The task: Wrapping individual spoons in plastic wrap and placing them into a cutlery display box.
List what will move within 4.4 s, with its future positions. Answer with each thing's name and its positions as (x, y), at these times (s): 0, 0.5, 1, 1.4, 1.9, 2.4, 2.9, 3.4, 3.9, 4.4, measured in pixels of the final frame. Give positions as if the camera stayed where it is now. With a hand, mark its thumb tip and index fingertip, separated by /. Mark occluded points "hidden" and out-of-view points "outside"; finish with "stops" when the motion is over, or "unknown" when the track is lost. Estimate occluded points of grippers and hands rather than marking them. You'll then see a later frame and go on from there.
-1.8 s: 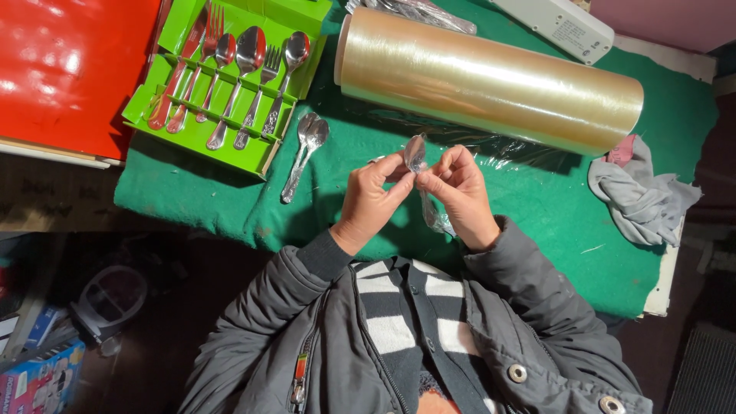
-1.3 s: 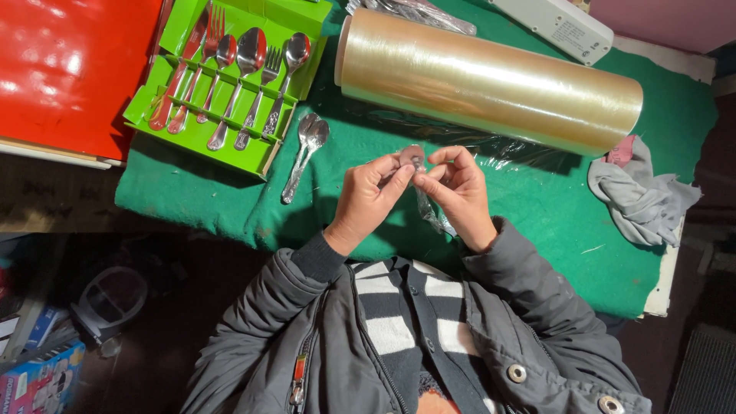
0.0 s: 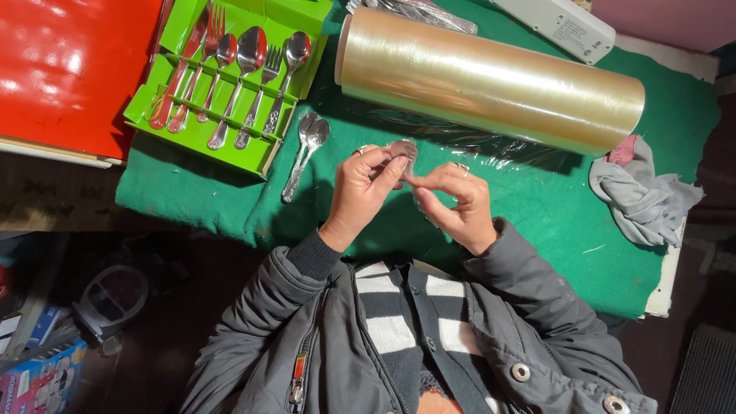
left hand: (402, 161)/(406, 157) (408, 169)/(416, 155) (410, 170)/(416, 158) (419, 183)/(415, 155) (414, 182)/(416, 173) (413, 192)/(417, 182) (413, 182)/(411, 176) (412, 182)/(414, 178) (411, 192)/(414, 180) (408, 180)/(407, 173)
right hand: (421, 192)/(416, 180) (425, 182)/(424, 182) (420, 185)/(419, 184) (427, 179)/(426, 177) (430, 179)/(422, 179) (427, 188)/(418, 188) (423, 186)/(424, 186) (420, 191)/(421, 184) (420, 194)/(412, 193) (431, 183)/(435, 179)

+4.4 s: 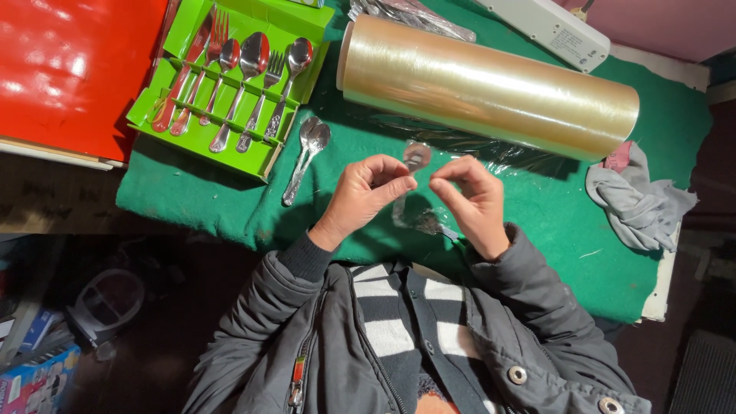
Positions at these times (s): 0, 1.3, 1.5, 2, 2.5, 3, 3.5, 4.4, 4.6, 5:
small metal spoon in plastic wrap: (407, 181) (417, 194) (412, 190) (413, 198) (414, 200) (416, 201) (417, 202) (419, 204) (415, 192) (391, 158)
left hand: (409, 183)/(407, 177) (424, 196)/(416, 194) (418, 193)/(411, 190) (417, 199)/(413, 193) (422, 200)/(416, 197) (424, 201)/(419, 200) (424, 203)/(418, 201) (424, 203)/(422, 201) (415, 189)/(416, 186) (387, 152)/(379, 147)
right hand: (432, 187)/(435, 182) (443, 169)/(446, 167) (447, 170)/(453, 156) (442, 179)/(441, 168) (442, 174)/(443, 164) (435, 181)/(438, 167) (449, 169)/(438, 160) (451, 174)/(420, 174) (458, 176)/(426, 159) (417, 210)/(404, 194)

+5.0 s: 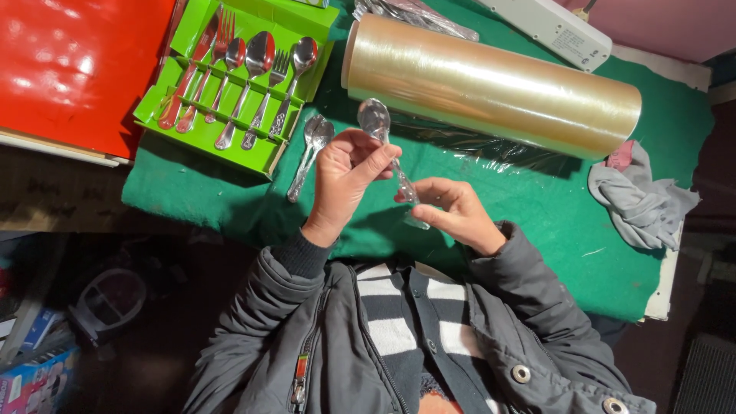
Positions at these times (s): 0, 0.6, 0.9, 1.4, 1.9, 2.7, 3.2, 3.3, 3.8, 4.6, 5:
small metal spoon in plastic wrap: (391, 158) (379, 152) (381, 154) (398, 169) (384, 161) (397, 176) (401, 178) (398, 173) (401, 168) (409, 175) (412, 177)
left hand: (387, 151)/(379, 146) (369, 140)/(363, 138) (372, 145)/(365, 139) (396, 162)/(388, 163) (381, 155)/(377, 152) (390, 173)/(382, 164) (396, 181)/(388, 171) (392, 173)/(387, 162) (397, 168)/(393, 164) (412, 175)/(403, 168) (419, 184)/(406, 171)
right hand: (417, 209)/(404, 193) (426, 207)/(418, 199) (432, 199)/(416, 188) (418, 202)/(405, 198) (416, 211)/(402, 212) (433, 198)/(415, 200) (430, 202)/(417, 191) (427, 204)/(416, 194) (423, 204)/(411, 197) (424, 200)/(414, 191) (427, 197)/(418, 191)

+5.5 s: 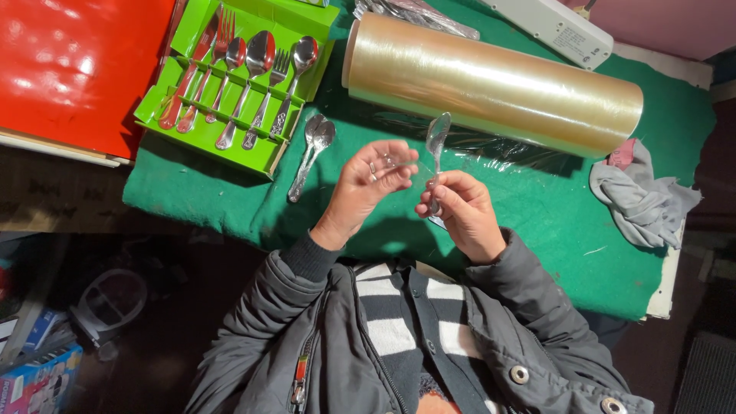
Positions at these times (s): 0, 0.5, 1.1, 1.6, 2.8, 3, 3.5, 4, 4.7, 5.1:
small metal spoon in plastic wrap: (436, 168) (407, 179) (411, 178) (411, 177) (408, 180) (404, 181) (415, 180) (411, 190) (407, 185) (408, 179)
left hand: (399, 174)/(400, 153) (395, 160)/(394, 155) (366, 136)/(400, 143) (369, 147)/(392, 127) (396, 156)/(392, 155) (396, 150)/(381, 160) (387, 170)/(405, 162) (404, 184)/(409, 144) (401, 172)/(402, 149) (409, 170)/(405, 160)
right hand: (444, 189)/(435, 186) (424, 203)/(414, 199) (423, 198)/(414, 195) (423, 199)/(414, 195) (417, 203)/(411, 198) (414, 205)/(408, 201) (425, 204)/(417, 202) (421, 213)/(414, 212) (420, 202)/(409, 201) (409, 201)/(414, 187)

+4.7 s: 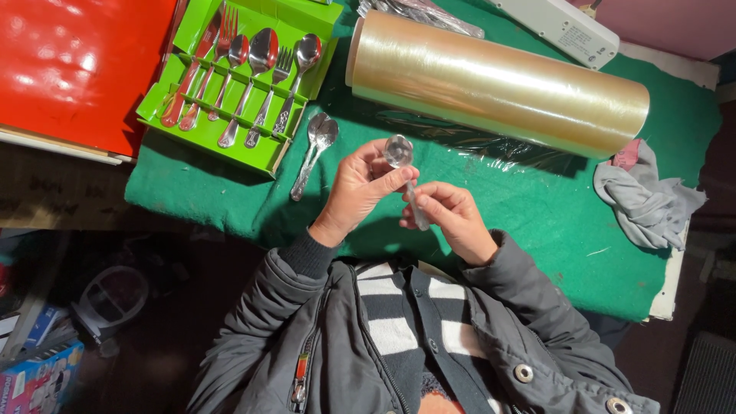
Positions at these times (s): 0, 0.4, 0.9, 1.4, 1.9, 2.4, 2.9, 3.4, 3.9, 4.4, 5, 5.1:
small metal spoon in plastic wrap: (409, 184) (411, 179) (417, 186) (409, 175) (412, 182) (414, 185) (415, 185) (415, 193) (414, 191) (416, 200) (409, 184) (408, 186)
left hand: (404, 172)/(405, 148) (411, 170)/(408, 159) (414, 178)/(413, 168) (398, 163)/(398, 154) (405, 172)/(403, 158) (410, 175)/(401, 165) (413, 176)/(405, 168) (417, 192)/(415, 180) (411, 183)/(413, 177) (416, 198)/(419, 189) (410, 189)/(412, 182) (408, 191)/(407, 188)
right hand: (422, 201)/(411, 200) (411, 201)/(416, 186) (432, 192)/(425, 200) (421, 199)/(429, 177) (440, 186)/(423, 181) (421, 205)/(416, 165) (426, 196)/(418, 167) (422, 205)/(413, 168) (435, 216)/(421, 172) (430, 218)/(420, 172) (435, 190)/(443, 160) (431, 193)/(440, 155)

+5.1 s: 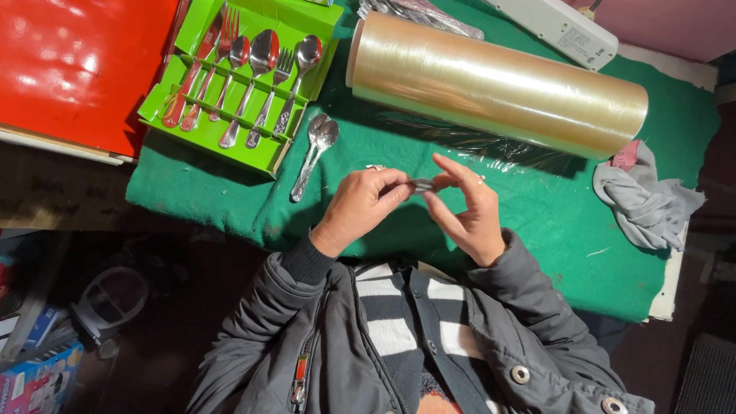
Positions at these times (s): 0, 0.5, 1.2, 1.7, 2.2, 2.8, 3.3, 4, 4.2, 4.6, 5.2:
small metal spoon in plastic wrap: (408, 186) (414, 208) (415, 187) (412, 185) (411, 185) (312, 138) (321, 139) hidden hidden hidden hidden
left hand: (409, 192)/(408, 188) (418, 211)/(431, 208) (411, 191)/(411, 183) (409, 188)/(408, 180) (410, 188)/(413, 181) (332, 145)/(321, 135) (324, 136)/(318, 119) (355, 109)/(323, 66) (354, 103)/(324, 60) (351, 101)/(322, 55) (353, 105)/(335, 64)
right hand: (431, 194)/(441, 156) (419, 231)/(417, 196) (439, 185)/(431, 181) (432, 190)/(427, 174) (427, 192)/(426, 179) (426, 203)/(421, 179) (449, 192)/(452, 176) (574, 169)/(609, 154) (563, 165)/(616, 140) (564, 158)/(615, 137) (572, 161)/(576, 153)

